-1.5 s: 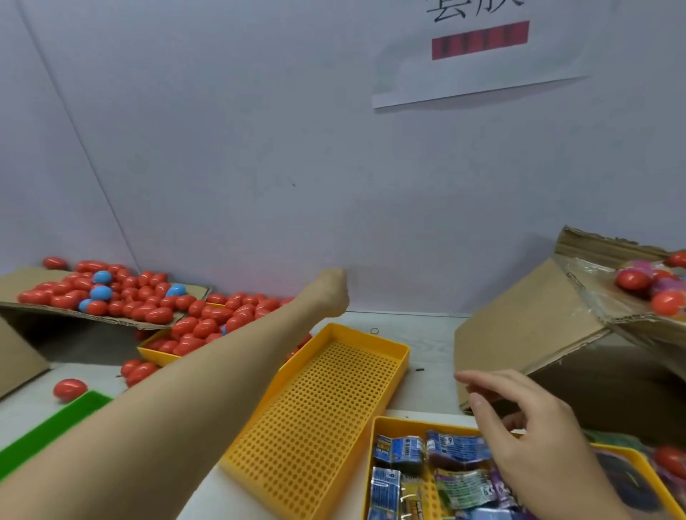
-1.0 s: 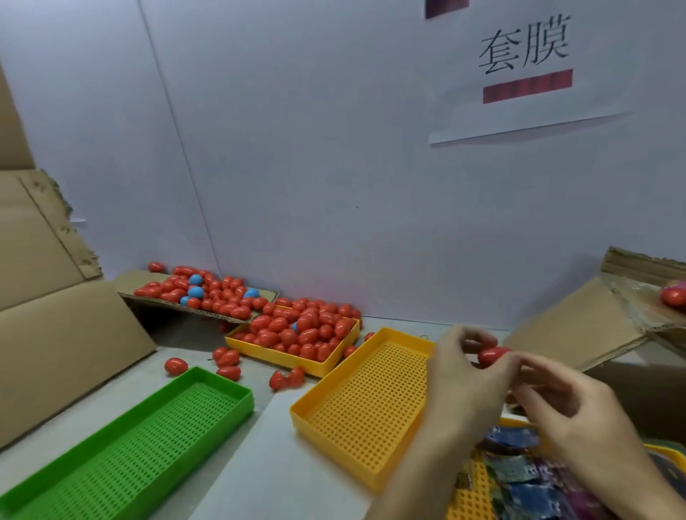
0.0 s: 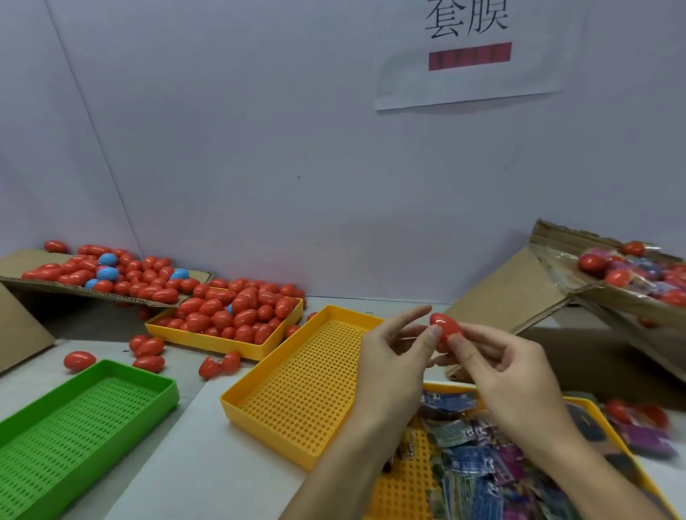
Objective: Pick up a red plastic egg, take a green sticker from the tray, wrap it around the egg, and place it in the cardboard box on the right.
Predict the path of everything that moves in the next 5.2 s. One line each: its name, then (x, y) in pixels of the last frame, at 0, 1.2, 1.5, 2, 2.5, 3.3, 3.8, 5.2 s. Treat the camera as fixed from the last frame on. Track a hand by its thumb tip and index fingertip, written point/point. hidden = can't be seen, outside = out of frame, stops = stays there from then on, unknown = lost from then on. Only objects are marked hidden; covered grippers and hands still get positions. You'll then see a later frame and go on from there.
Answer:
red plastic egg: (444, 330) (393, 318) (395, 314) (391, 349) (404, 353) (417, 367) (410, 361) (403, 353)
green sticker sleeve: hidden hidden hidden (465, 367) (455, 335) (469, 372) (458, 358) (452, 342)
left hand: (442, 325)/(439, 304) (409, 316)/(392, 301) (409, 315)/(395, 300) (392, 342)/(406, 322) (450, 347)/(445, 363) (467, 367)/(457, 387) (458, 357)/(448, 383) (442, 338)/(448, 366)
right hand: (453, 339)/(441, 325) (408, 441)/(424, 426) (422, 421)/(434, 434) (469, 345)/(464, 360) (471, 327)/(457, 330) (464, 343)/(438, 338) (473, 334)/(457, 359) (472, 337)/(450, 339)

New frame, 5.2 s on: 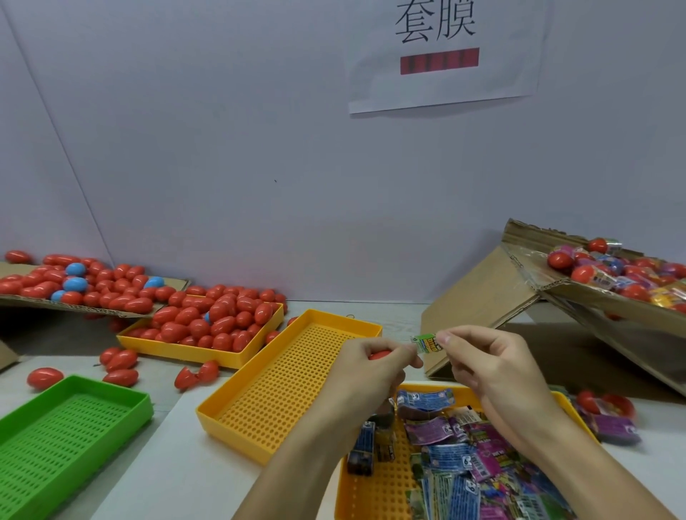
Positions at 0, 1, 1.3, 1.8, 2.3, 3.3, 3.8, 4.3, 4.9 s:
red plastic egg: (381, 356) (411, 356) (412, 350) (412, 354) (414, 350) (410, 349) (412, 345) (397, 357) (410, 355)
green sticker sleeve: (428, 343) (434, 342) (429, 343) (433, 349) (431, 347) (421, 342) (419, 339) (403, 348) (414, 353)
left hand: (418, 339)/(425, 366) (424, 374)/(421, 340) (423, 351)/(410, 321) (425, 368)/(413, 329) (430, 353)/(414, 323) (423, 345)/(427, 339) (425, 342)/(426, 338) (424, 349)/(426, 362) (412, 335)/(426, 363)
right hand: (446, 338)/(426, 340) (443, 332)/(434, 334) (439, 339)/(431, 334) (446, 332)/(427, 336) (444, 340)/(429, 334) (429, 349)/(421, 333) (408, 365)/(417, 328) (403, 378)/(403, 337) (402, 374)/(406, 340)

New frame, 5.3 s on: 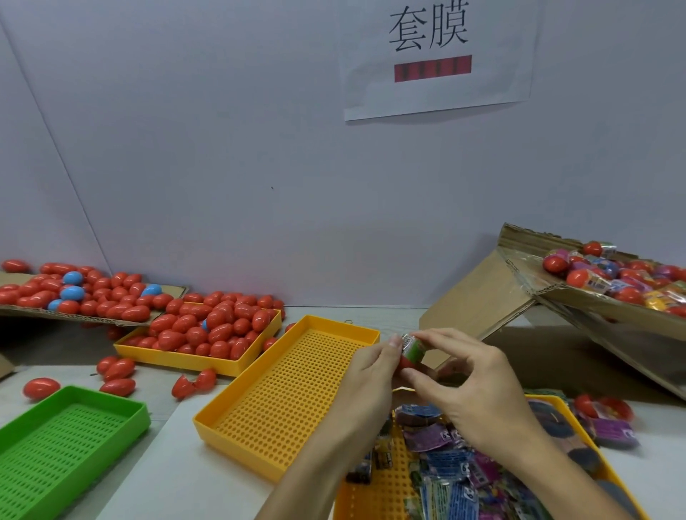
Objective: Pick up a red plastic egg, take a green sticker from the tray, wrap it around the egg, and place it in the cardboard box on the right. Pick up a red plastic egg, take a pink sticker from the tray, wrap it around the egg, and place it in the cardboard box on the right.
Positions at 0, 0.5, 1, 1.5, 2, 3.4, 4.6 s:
red plastic egg: (407, 354) (409, 351) (405, 352) (405, 351) (405, 358) (380, 346) hidden
green sticker sleeve: (413, 348) (413, 345) (410, 346) (403, 344) (408, 360) (385, 347) hidden
left hand: (399, 333)/(435, 353) (394, 332)/(435, 348) (389, 335)/(427, 341) (414, 337)/(432, 356) (400, 340)/(423, 362) (384, 338)/(389, 342) (271, 308)/(254, 309)
right hand: (402, 373)/(403, 335) (403, 371)/(407, 329) (398, 373)/(405, 337) (406, 370)/(404, 327) (400, 379)/(398, 343) (422, 355)/(413, 334) (413, 377)/(399, 374)

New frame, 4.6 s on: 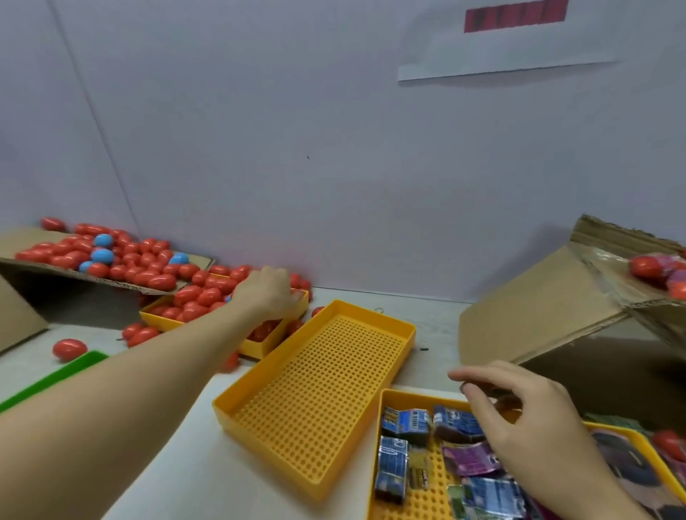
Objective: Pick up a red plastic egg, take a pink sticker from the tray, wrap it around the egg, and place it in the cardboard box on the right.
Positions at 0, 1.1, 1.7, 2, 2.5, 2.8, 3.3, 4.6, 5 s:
red plastic egg: hidden (413, 352) (426, 360) (429, 364) (438, 373) (445, 382) (452, 388) (458, 394) (461, 397)
pink sticker sleeve: (469, 458) hidden hidden (477, 444) (483, 377) (482, 378) (488, 384) (487, 373) (487, 365)
left hand: (299, 289)/(281, 288) (426, 342)/(426, 331) (438, 351)/(436, 339) (441, 355)/(439, 344) (495, 374)/(491, 386) (489, 363)/(491, 397) (489, 360)/(495, 404) (484, 356)/(511, 381) (487, 357)/(495, 396)
right hand: (459, 387)/(444, 384) (437, 459)/(446, 453) (455, 444)/(466, 457) (470, 422)/(474, 434) (494, 360)/(479, 368) (495, 352)/(477, 378) (505, 361)/(477, 377) (503, 362)/(481, 370) (505, 356)/(491, 363)

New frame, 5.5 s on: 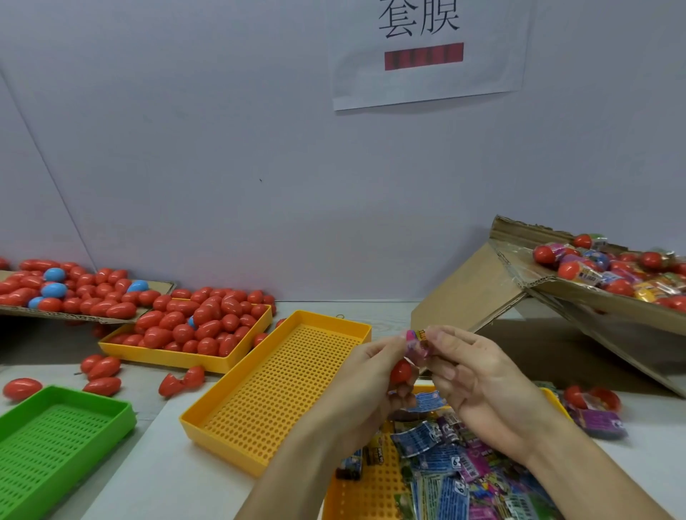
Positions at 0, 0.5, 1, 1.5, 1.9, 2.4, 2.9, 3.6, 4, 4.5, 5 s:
red plastic egg: (401, 372) (400, 343) (406, 347) (408, 353) (414, 353) (412, 357) (407, 356) (408, 356) (406, 357) (406, 347) (416, 343)
pink sticker sleeve: (417, 345) (432, 341) (432, 330) (417, 340) (430, 348) (426, 350) (419, 352) (421, 350) (418, 351) (416, 339) (419, 338)
left hand: (412, 328)/(428, 362) (405, 347)/(402, 329) (407, 336)/(411, 332) (413, 341)/(411, 336) (429, 350)/(425, 342) (430, 357)/(421, 343) (431, 352)/(427, 340) (434, 360)/(415, 336) (432, 356)/(422, 341) (423, 347)/(418, 336) (412, 331)/(415, 336)
right hand: (427, 338)/(413, 341) (436, 338)/(438, 329) (434, 336)/(441, 313) (426, 348)/(432, 320) (436, 338)/(438, 316) (429, 340)/(436, 325) (421, 344)/(431, 328) (423, 342)/(433, 323) (422, 342)/(429, 326) (400, 371)/(405, 323) (399, 368)/(409, 328)

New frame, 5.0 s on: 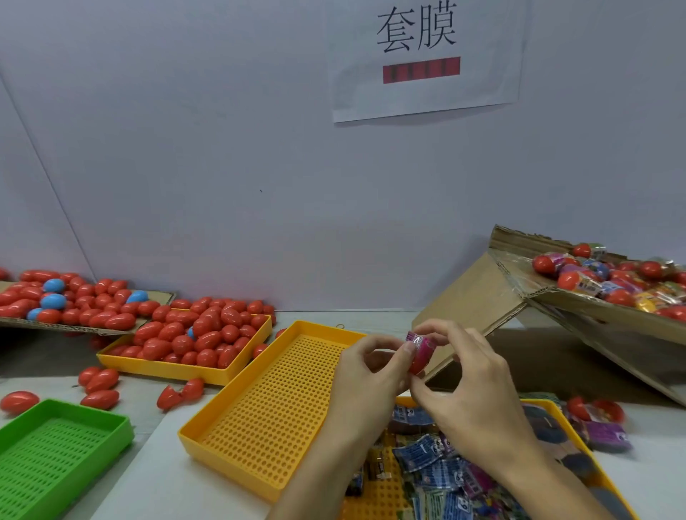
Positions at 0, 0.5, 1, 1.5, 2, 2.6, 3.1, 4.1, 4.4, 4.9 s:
red plastic egg: (417, 355) (408, 356) (410, 355) (402, 373) (399, 372) (407, 361) (416, 361) (343, 324) (649, 254) hidden
pink sticker sleeve: (420, 350) (408, 350) (407, 354) (405, 370) (402, 367) (410, 359) (416, 360) (591, 277) (652, 248) hidden
left hand: (412, 343)/(416, 347) (420, 342)/(422, 349) (423, 348)/(431, 368) (405, 341)/(433, 364) (403, 342)/(432, 368) (403, 341)/(419, 354) (401, 340)/(416, 356) (349, 305)/(345, 321) (526, 210)/(495, 240) (262, 297)/(256, 293)
right hand: (400, 380)/(409, 339) (395, 390)/(403, 336) (400, 382)/(409, 337) (394, 395)/(397, 335) (396, 391)/(398, 329) (400, 380)/(406, 325) (409, 378)/(401, 333) (415, 355)/(416, 322) (415, 359)/(406, 332) (403, 376)/(389, 365)

